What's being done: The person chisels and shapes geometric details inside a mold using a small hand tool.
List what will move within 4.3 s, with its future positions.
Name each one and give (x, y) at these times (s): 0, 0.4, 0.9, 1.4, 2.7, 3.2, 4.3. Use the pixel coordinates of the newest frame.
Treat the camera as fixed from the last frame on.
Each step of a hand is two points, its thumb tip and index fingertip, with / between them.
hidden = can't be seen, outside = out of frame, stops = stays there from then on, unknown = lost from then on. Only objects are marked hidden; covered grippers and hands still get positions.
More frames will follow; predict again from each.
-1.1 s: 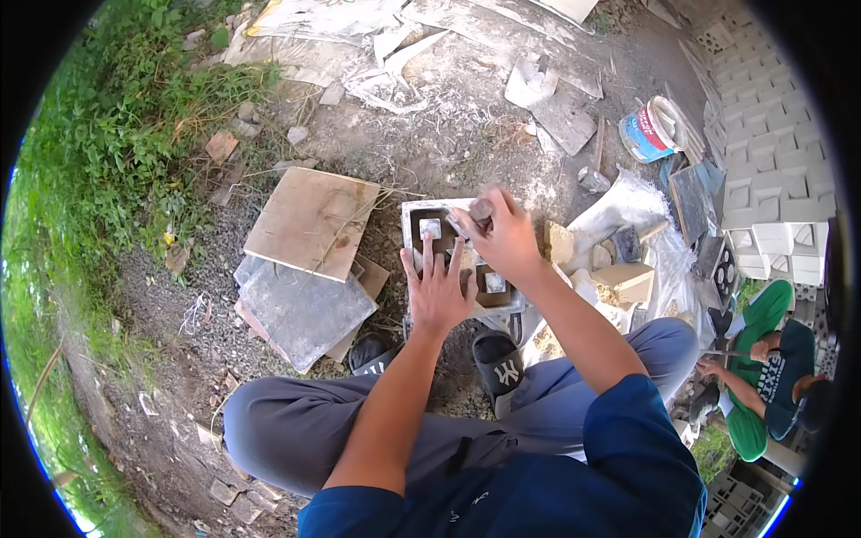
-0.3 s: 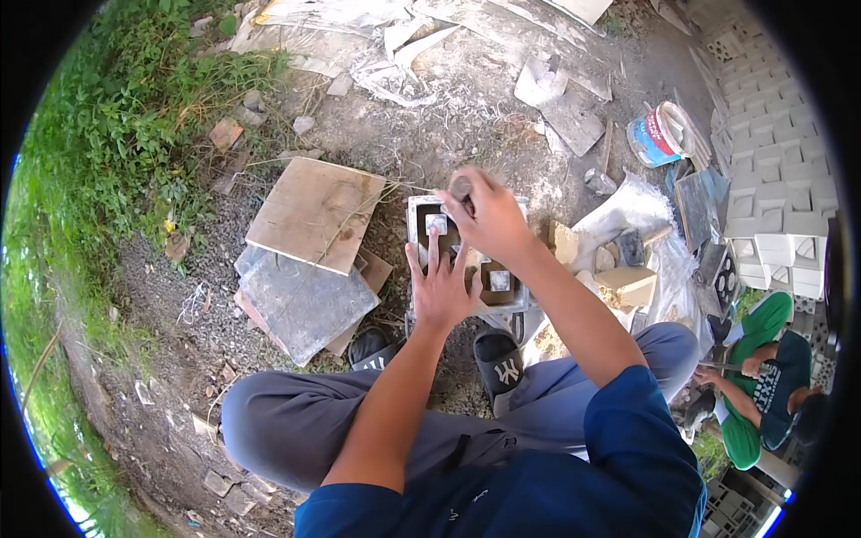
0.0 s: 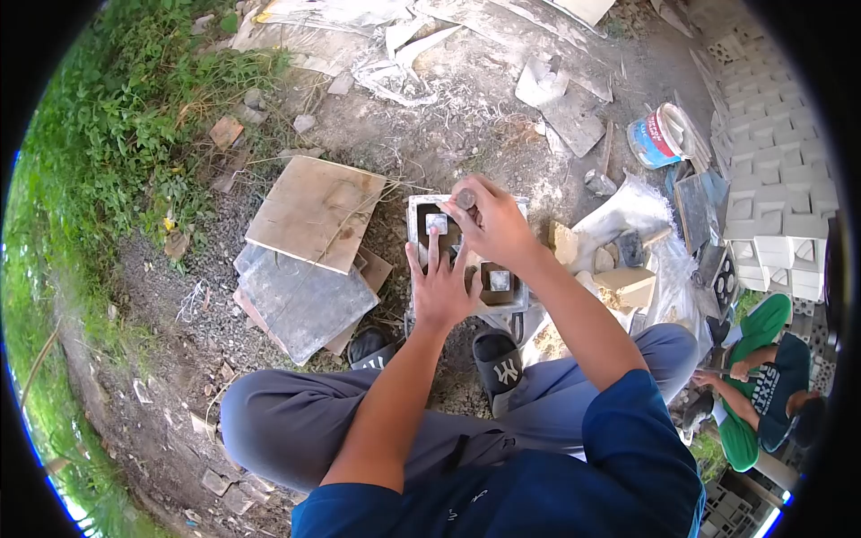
wooden stick hand tool: (467, 202) (490, 189) (489, 181) (482, 186) (478, 205) (482, 208) (486, 202)
right hand: (446, 207)/(457, 197) (462, 193)/(477, 179) (466, 185)/(477, 175) (461, 185)/(477, 184) (466, 192)/(480, 197) (461, 208)/(477, 203) (466, 203)/(481, 194)

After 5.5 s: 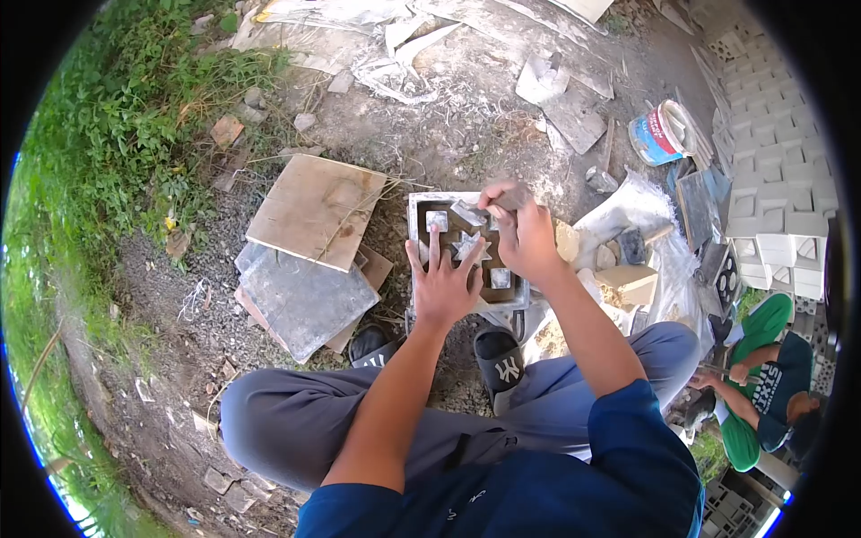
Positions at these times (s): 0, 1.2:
wooden stick hand tool: (511, 200) (609, 213)
left hand: (477, 271)/(480, 240) (481, 294)/(473, 255)
right hand: (486, 207)/(487, 187) (594, 211)/(599, 215)

